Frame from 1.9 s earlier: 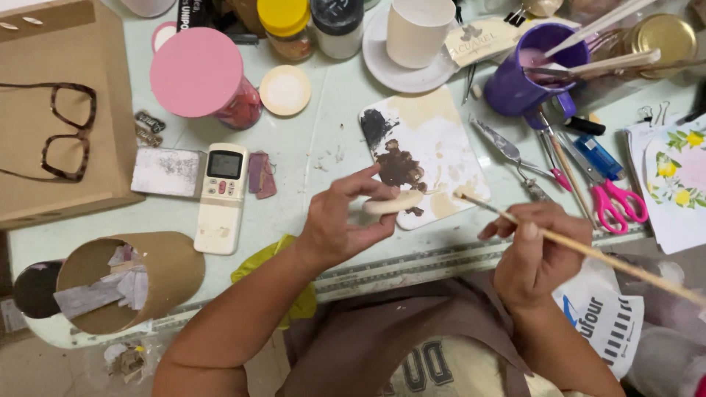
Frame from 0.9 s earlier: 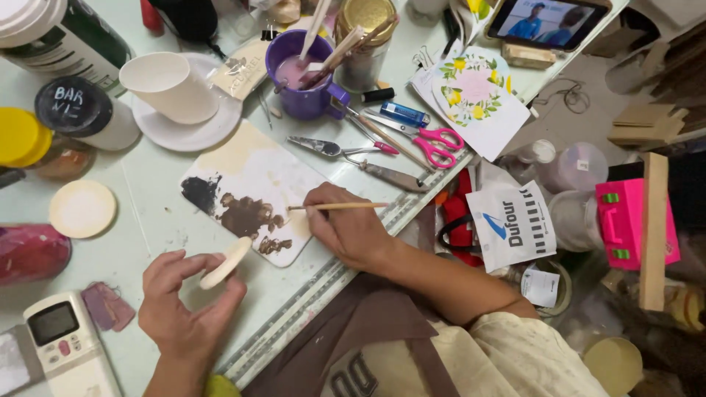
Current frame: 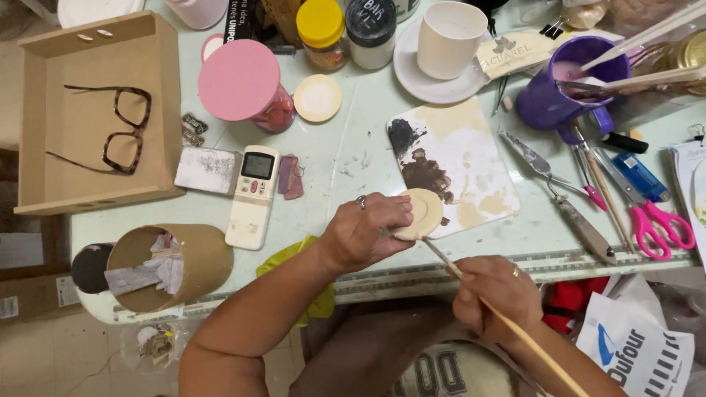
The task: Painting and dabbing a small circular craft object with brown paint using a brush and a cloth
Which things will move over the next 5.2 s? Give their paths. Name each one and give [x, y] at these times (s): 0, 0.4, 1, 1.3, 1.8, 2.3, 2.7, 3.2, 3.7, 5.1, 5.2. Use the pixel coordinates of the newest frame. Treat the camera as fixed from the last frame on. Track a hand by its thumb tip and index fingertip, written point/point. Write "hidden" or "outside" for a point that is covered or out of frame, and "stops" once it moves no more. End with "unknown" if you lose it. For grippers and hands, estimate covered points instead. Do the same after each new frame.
small cream round disc: [417, 214] [417, 213] [416, 217] [419, 220] [424, 222] [420, 219] [417, 215] [413, 215] [416, 216] [424, 230] [423, 228]
long wooden paintbrush: [507, 320] [494, 333] [518, 320] [537, 316] [507, 330] [584, 263] [555, 209] [530, 207] [584, 302] [581, 295] [581, 319]
left hand: [420, 237]/[404, 216] [416, 233]/[409, 218] [411, 242]/[413, 237] [415, 244]/[411, 242] [419, 241]/[412, 224] [423, 239]/[411, 221] [422, 231]/[407, 213] [416, 237]/[403, 213] [414, 243]/[402, 218] [416, 258]/[411, 245] [413, 256]/[406, 241]
right hand: [465, 287]/[467, 282] [463, 290]/[459, 287] [483, 283]/[481, 284] [490, 279]/[496, 289] [464, 297]/[462, 292] [523, 228]/[505, 233] [514, 199]/[512, 206] [500, 201]/[498, 201] [527, 260]/[521, 252] [513, 258]/[505, 257] [507, 272]/[502, 268]

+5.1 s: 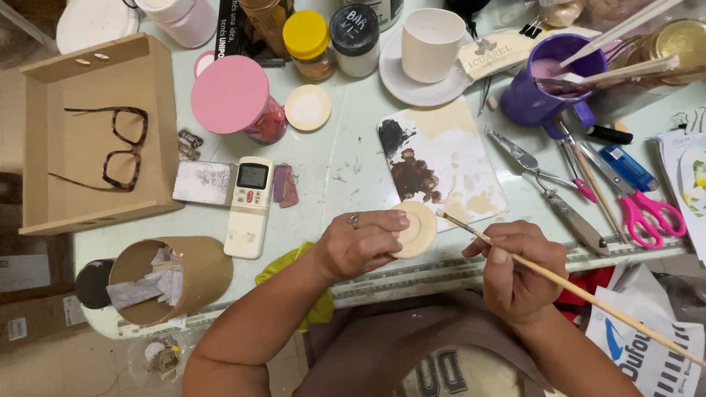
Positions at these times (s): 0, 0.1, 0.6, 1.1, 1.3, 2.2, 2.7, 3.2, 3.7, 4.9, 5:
small cream round disc: [410, 228] [409, 227] [412, 240] [414, 242] [409, 222] [407, 218] [410, 222] [412, 238] [423, 251] [401, 209] [399, 210]
long wooden paintbrush: [565, 283] [565, 307] [563, 279] [573, 270] [575, 275] [571, 262] [556, 294] [559, 271] [480, 245] [488, 289] [480, 291]
left hand: [404, 256]/[398, 244] [402, 255]/[394, 240] [399, 261]/[397, 260] [404, 264]/[397, 253] [410, 237]/[393, 202] [405, 232]/[388, 191] [409, 238]/[394, 207] [400, 256]/[397, 255] [412, 281]/[412, 284] [403, 221]/[382, 190] [401, 222]/[380, 191]
right hand: [497, 251]/[490, 251] [493, 265]/[488, 262] [502, 254]/[497, 253] [506, 244]/[505, 241] [512, 243]/[508, 236] [499, 234]/[497, 235] [485, 254]/[482, 250] [518, 240]/[510, 227] [433, 255]/[455, 214] [454, 261]/[454, 258] [444, 258]/[445, 256]

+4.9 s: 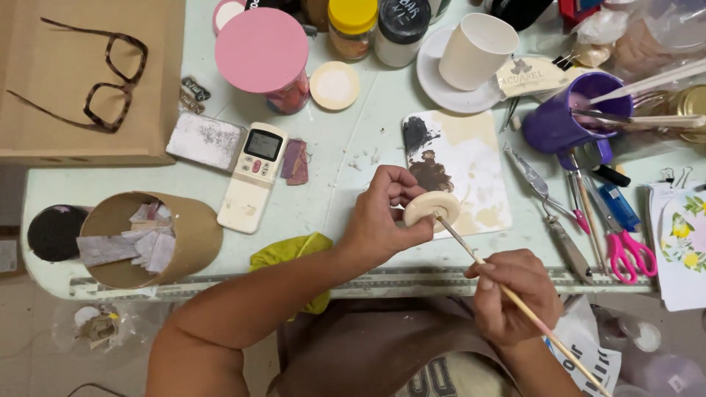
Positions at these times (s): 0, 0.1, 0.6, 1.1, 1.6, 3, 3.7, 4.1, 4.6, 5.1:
small cream round disc: [431, 211] [430, 211] [429, 210] [431, 210] [428, 209] [419, 194] stops
long wooden paintbrush: [518, 303] [508, 304] [508, 299] [523, 301] [533, 292] [523, 237] [528, 274] [523, 287] [522, 287] [502, 300]
left hand: [432, 223]/[414, 188] [431, 224]/[413, 189] [430, 219]/[407, 189] [432, 223]/[408, 191] [429, 217]/[403, 187] [417, 197]/[388, 172] [418, 201]/[391, 176] stops
right hand: [485, 271]/[487, 268] [472, 267]/[476, 265] [473, 260]/[476, 256] [487, 266]/[488, 257] [498, 258]/[505, 252] [495, 216]/[495, 223] [495, 245]/[497, 239] [480, 249]/[480, 247] [479, 248]/[478, 246] [456, 263]/[452, 269]

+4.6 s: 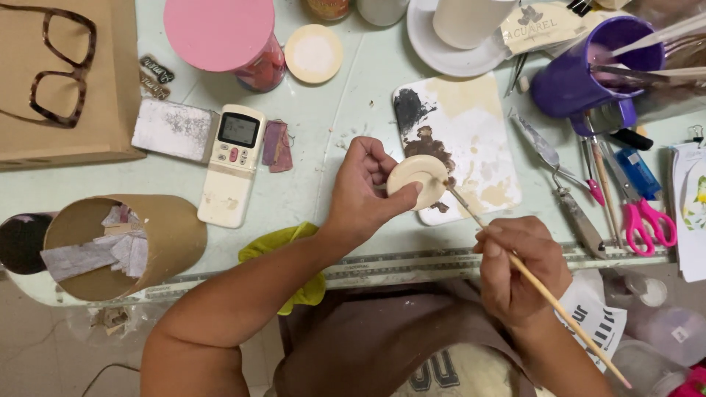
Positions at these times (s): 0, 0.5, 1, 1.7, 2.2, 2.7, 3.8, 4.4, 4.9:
long wooden paintbrush: [534, 281] [511, 295] [522, 300] [527, 302] [516, 304] [496, 292] [601, 246] [582, 210] [587, 201]
white paint-stained palette: [457, 148] [457, 148] [457, 148] [457, 148] [457, 148] [457, 148] [457, 148] [457, 148] [449, 162]
left hand: [414, 186]/[382, 157] [416, 186]/[385, 161] [416, 186]/[383, 159] [418, 181]/[389, 156] [417, 190]/[387, 158] [421, 198]/[389, 164] [419, 182]/[398, 156] [423, 182]/[418, 164] [423, 185]/[408, 166]
right hand: [485, 239]/[483, 236] [460, 255]/[455, 260] [478, 256]/[481, 272] [479, 262]/[472, 261] [475, 257]/[474, 256] [458, 248]/[461, 242] [560, 218]/[553, 217] [539, 187]/[529, 193] [543, 190]/[532, 196]

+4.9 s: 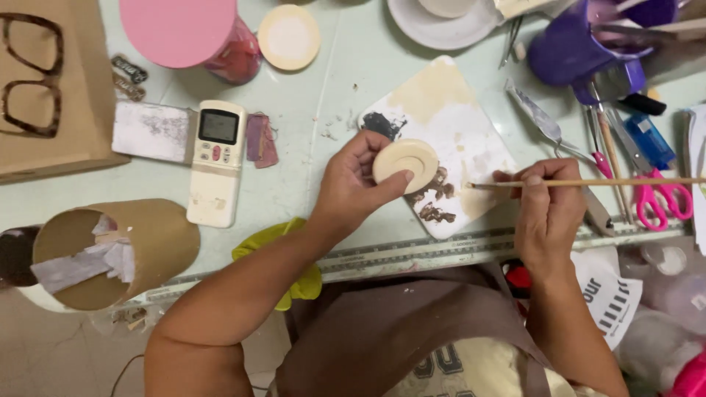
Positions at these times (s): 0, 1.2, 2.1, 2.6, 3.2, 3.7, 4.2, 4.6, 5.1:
small cream round disc: [405, 167] [409, 175] [408, 178] [416, 185] [410, 176] [410, 174] stops
long wooden paintbrush: [587, 182] [512, 284] [536, 304] [565, 264] [531, 284] [532, 289] [515, 283] [515, 295] [522, 288]
left hand: [409, 176]/[393, 157] [417, 188]/[407, 165] [408, 187]/[410, 171] [415, 187]/[421, 174] [416, 188]/[409, 167] [414, 186]/[408, 164] [411, 181]/[405, 164] stops
right hand: [539, 172]/[529, 178] [470, 241]/[473, 239] [484, 256]/[488, 249] [512, 227]/[510, 227] [482, 233]/[480, 237] [469, 236]/[474, 239] [461, 248]/[465, 247] [464, 248]/[467, 252] [466, 245]/[464, 250]

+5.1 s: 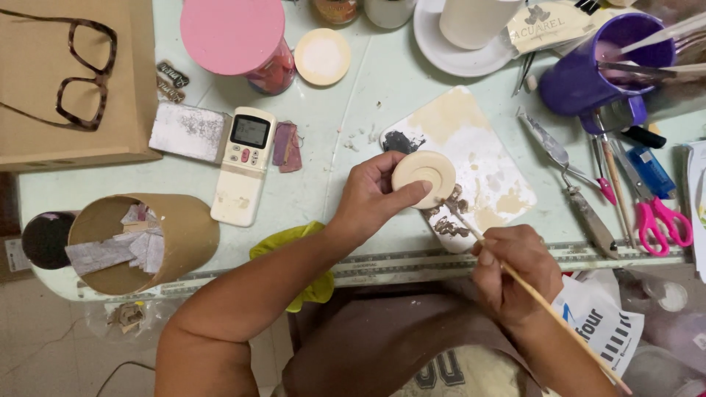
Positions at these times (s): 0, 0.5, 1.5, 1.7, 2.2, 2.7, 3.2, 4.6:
long wooden paintbrush: [532, 292] [502, 286] [518, 295] [542, 278] [588, 290] [597, 228] [587, 213] [535, 278]
left hand: [429, 185]/[423, 170] [435, 197]/[428, 178] [430, 188]/[424, 171] [431, 191]/[426, 174] [425, 185]/[420, 168] [401, 153]/[421, 156] [400, 150]/[425, 160] [427, 192]/[430, 162]
right hand: [479, 249]/[476, 256] [457, 242]/[463, 242] [468, 243]/[472, 249] [490, 238]/[488, 242] [538, 240]/[538, 239] [546, 208]/[543, 210] [537, 201]/[534, 205] [495, 247]/[494, 239]

